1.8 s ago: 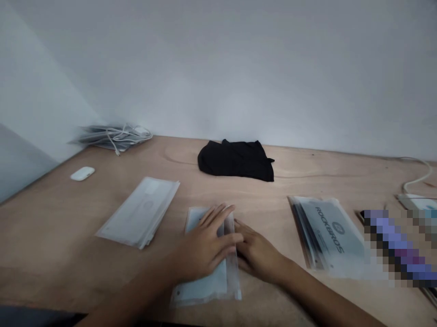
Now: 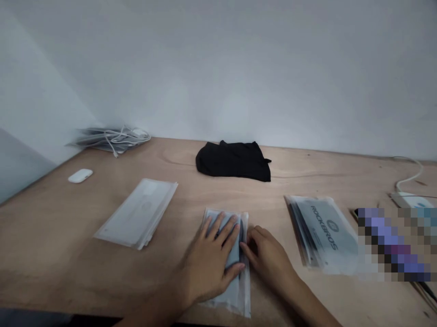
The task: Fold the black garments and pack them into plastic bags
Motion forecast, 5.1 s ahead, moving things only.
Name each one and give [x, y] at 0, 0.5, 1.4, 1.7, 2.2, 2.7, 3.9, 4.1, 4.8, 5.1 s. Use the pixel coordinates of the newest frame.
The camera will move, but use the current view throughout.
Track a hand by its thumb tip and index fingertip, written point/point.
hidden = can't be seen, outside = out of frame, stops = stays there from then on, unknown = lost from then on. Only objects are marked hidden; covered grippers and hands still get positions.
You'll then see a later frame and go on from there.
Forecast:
frosted Rockbros zip bag: [221, 260] [347, 230] [330, 233] [337, 234] stops
black garment: [234, 161] [234, 161] [234, 161] [234, 161] [234, 161] [235, 228] [227, 228] [227, 227] [225, 230] [247, 230]
left hand: [245, 269]/[244, 229] [215, 235]/[216, 215] [212, 230]/[215, 219] [212, 183]/[215, 178] [205, 169]/[208, 171] [183, 254]/[187, 260] [198, 232]/[203, 213] [186, 224]/[184, 210] [192, 223]/[194, 221] [236, 230]/[239, 226]
right hand: [243, 243]/[246, 248] [355, 207]/[352, 212] [304, 215]/[304, 200] [271, 189]/[266, 180] [268, 175]/[263, 175] [314, 277]/[299, 271] [252, 228]/[248, 210] [252, 228]/[248, 211] [219, 226]/[216, 209] [256, 216]/[253, 199]

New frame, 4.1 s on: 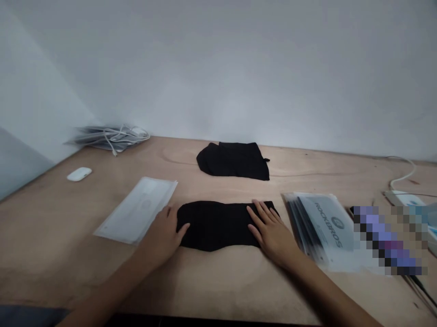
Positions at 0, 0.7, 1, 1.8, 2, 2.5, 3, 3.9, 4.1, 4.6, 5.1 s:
black garment: [227, 224] [225, 227] [247, 225] [233, 245] [234, 247] [237, 230] [238, 224] [221, 229] [231, 228] [249, 227] [239, 228]
frosted Rockbros zip bag: [138, 210] [138, 210] [138, 210] [138, 210] [138, 210] [138, 210] [138, 210] [140, 211] [141, 211] [202, 230] [201, 230]
left hand: [186, 221]/[184, 208] [192, 220]/[194, 218] [235, 226]/[238, 223] [213, 289]/[227, 256] [205, 272]/[230, 263] [221, 226]/[220, 217] [231, 234]/[235, 214] unknown
right hand: [251, 226]/[247, 209] [219, 223]/[216, 206] [255, 213]/[252, 197] [252, 292]/[235, 266] [255, 296]/[242, 278] [256, 232]/[250, 217] [249, 223]/[241, 208] [222, 261]/[210, 237] [235, 254]/[224, 233] [243, 255]/[232, 225] [237, 250]/[223, 228]

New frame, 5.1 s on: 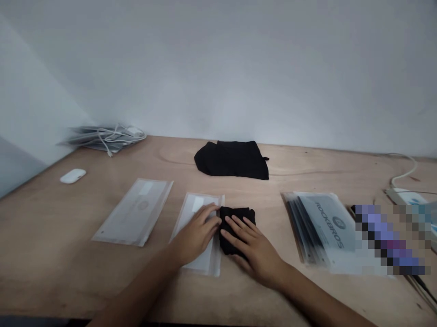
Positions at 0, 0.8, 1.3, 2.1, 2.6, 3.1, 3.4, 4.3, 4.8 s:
black garment: [238, 231] [229, 228] [225, 232] hidden hidden hidden hidden hidden hidden
frosted Rockbros zip bag: [199, 233] [194, 231] [197, 234] [197, 246] [198, 246] [197, 247] [195, 246] [210, 262] [217, 245]
left hand: [215, 225]/[222, 227] [212, 224]/[222, 224] [216, 226]/[225, 226] [215, 234]/[223, 239] [216, 235]/[228, 236] [211, 295]/[222, 268] [206, 281]/[221, 265] [218, 309]/[226, 325] [236, 260]/[237, 226]
right hand: [236, 252]/[221, 230] [221, 255]/[211, 225] [218, 259]/[207, 241] [215, 248]/[213, 246] [218, 258]/[215, 253] [224, 299]/[209, 279] [229, 281]/[226, 275] [241, 213]/[240, 218] [241, 225]/[242, 231]

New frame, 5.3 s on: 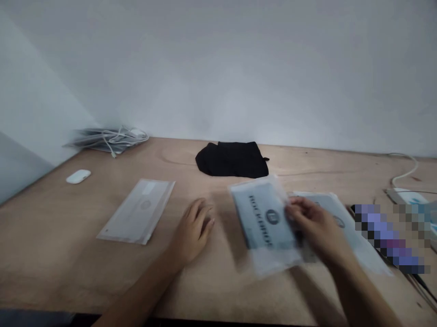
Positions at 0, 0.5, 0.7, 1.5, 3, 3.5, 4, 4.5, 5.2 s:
frosted Rockbros zip bag: [266, 225] [338, 229] stops
black garment: [232, 160] [232, 160] [232, 160] [232, 160] [230, 237] [222, 231] stops
left hand: [211, 219]/[214, 208] [213, 223]/[215, 215] [213, 223]/[215, 215] [207, 196]/[212, 193] [189, 222]/[187, 230] [213, 238]/[219, 215] [189, 231]/[195, 213] [188, 230]/[181, 233] [186, 228]/[188, 205]
right hand: [283, 206]/[284, 206] [351, 208]/[347, 196] [318, 212]/[315, 193] [283, 190]/[276, 182] [300, 249]/[289, 251] [248, 233]/[240, 214] [248, 231]/[248, 210] [248, 231]/[248, 211] [227, 220]/[227, 198]

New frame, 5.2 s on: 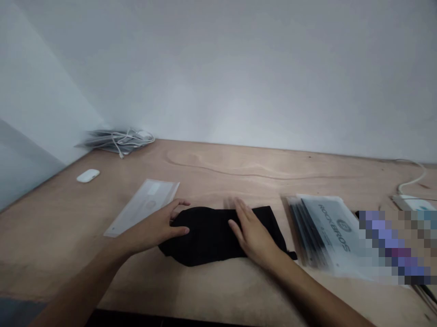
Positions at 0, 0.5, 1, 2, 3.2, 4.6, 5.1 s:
black garment: [223, 234] [244, 234] [227, 242] [230, 228] [238, 212] [253, 213] [248, 217]
frosted Rockbros zip bag: [143, 210] [143, 210] [143, 210] [143, 210] [144, 209] [209, 234] [208, 235]
left hand: [190, 228]/[192, 206] [225, 220]/[233, 219] [205, 272]/[213, 254] [215, 215]/[216, 207] [168, 202]/[172, 199] [225, 227]/[231, 227] [224, 227]/[230, 225]
right hand: [230, 222]/[230, 200] [238, 244]/[234, 222] [240, 297]/[224, 258] [244, 216]/[241, 211] [223, 233]/[223, 209] [245, 231]/[238, 213] [244, 234]/[231, 217]

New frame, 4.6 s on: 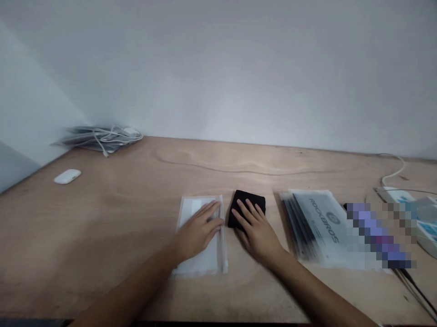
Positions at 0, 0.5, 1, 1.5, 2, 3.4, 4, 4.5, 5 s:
black garment: [247, 211] [242, 215] [232, 227] [227, 226] [227, 229] hidden hidden hidden hidden
frosted Rockbros zip bag: [201, 234] [200, 235] [201, 234] [197, 234] [197, 234] [192, 241] [208, 238] [211, 219] [225, 224]
left hand: [218, 226]/[225, 226] [218, 226]/[224, 224] [219, 230]/[224, 230] [218, 227]/[225, 228] [219, 226]/[224, 229] [205, 268]/[219, 261] [220, 275]/[222, 277] [229, 219]/[225, 196] [203, 195]/[203, 185]
right hand: [239, 229]/[232, 211] [237, 232]/[225, 215] [219, 255]/[210, 233] [217, 253]/[209, 243] [240, 245]/[222, 229] [219, 277]/[219, 276] [243, 212]/[236, 206] [234, 215]/[233, 212] [244, 210]/[244, 210]

